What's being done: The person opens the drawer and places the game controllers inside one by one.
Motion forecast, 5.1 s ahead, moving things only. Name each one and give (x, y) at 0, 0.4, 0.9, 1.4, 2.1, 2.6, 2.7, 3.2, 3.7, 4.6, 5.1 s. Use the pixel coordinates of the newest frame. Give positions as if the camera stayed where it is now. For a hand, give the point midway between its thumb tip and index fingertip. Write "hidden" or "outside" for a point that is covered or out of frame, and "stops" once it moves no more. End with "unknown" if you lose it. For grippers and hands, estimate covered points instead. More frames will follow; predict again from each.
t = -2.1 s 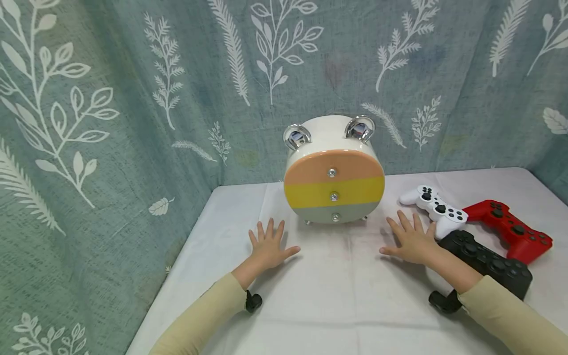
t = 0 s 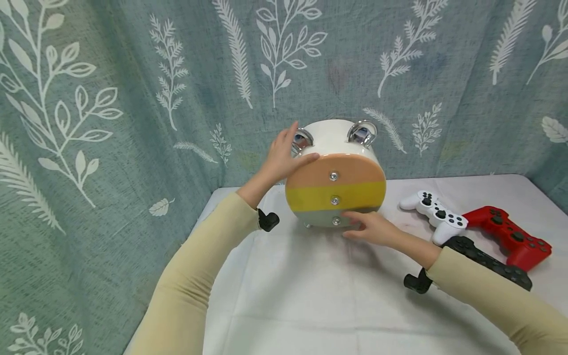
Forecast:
gray-green drawer: (335, 217) (335, 217) (333, 218) (333, 218) (333, 219) (334, 226) (334, 228) (336, 236) (338, 245) (340, 254) (340, 257)
right hand: (332, 225) (326, 225) (322, 225) (321, 223) (321, 225) (322, 234) (322, 236) (323, 247) (325, 258) (327, 271) (327, 273)

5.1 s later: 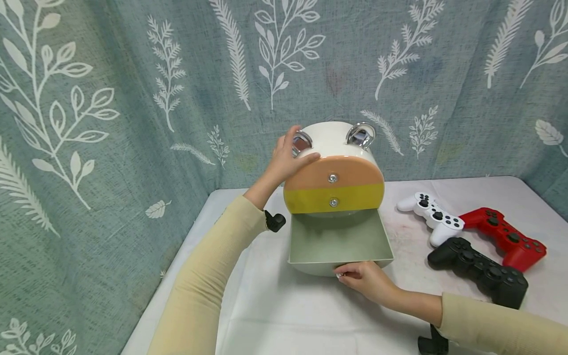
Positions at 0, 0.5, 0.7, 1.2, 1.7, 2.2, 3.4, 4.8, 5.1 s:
black game controller: (481, 267) (481, 267) (481, 267) (481, 267) (481, 267) (481, 267) (481, 269) (480, 262) (476, 251)
right hand: (325, 275) (327, 277) (332, 271) (351, 252) (383, 233) (421, 228) (446, 250) (449, 249) (445, 239)

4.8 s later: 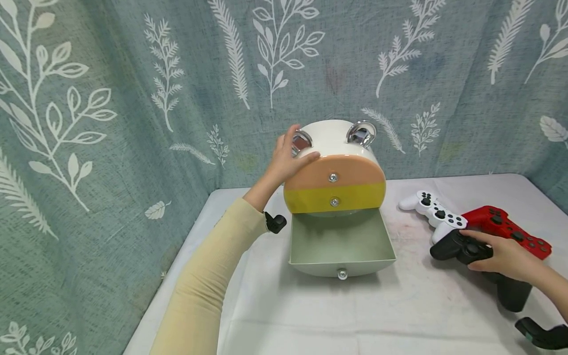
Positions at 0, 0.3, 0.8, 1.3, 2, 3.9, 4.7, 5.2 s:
black game controller: (484, 262) (480, 252) (468, 237) (448, 225) (408, 222) (354, 231) (347, 231) (347, 233)
right hand: (452, 248) (448, 239) (434, 226) (416, 216) (378, 218) (325, 230) (319, 231) (318, 233)

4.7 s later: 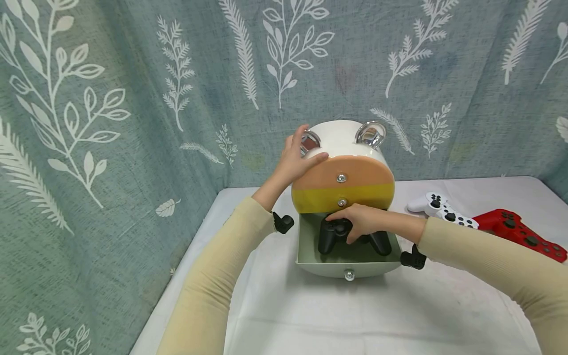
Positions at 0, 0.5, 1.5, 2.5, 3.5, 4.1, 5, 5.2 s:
right hand: (327, 231) (325, 233) (324, 238) (331, 239) (337, 284) (331, 282) (331, 269) (330, 265)

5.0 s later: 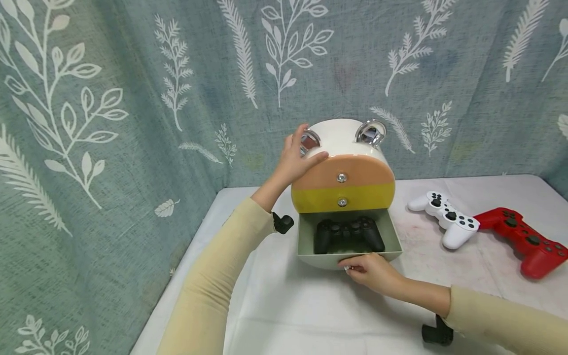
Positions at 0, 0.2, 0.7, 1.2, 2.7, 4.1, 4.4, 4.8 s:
gray-green drawer: (347, 255) (346, 252) (342, 239) (341, 234) (339, 219) stops
right hand: (332, 269) (330, 265) (327, 251) (327, 243) (326, 224) (326, 202) stops

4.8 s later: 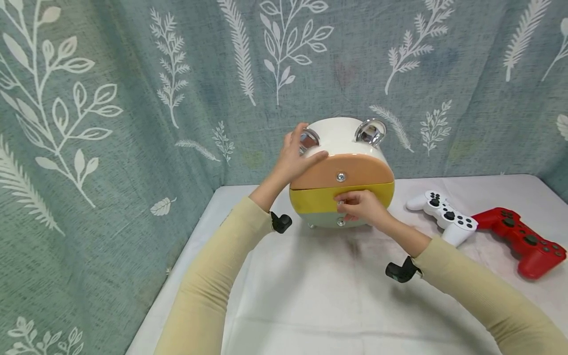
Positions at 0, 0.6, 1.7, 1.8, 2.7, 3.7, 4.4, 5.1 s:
yellow drawer: (342, 200) (343, 204) (345, 219) (346, 221) (347, 235) stops
right hand: (325, 203) (326, 211) (329, 232) (329, 235) (330, 254) (338, 260) (373, 217) (410, 183)

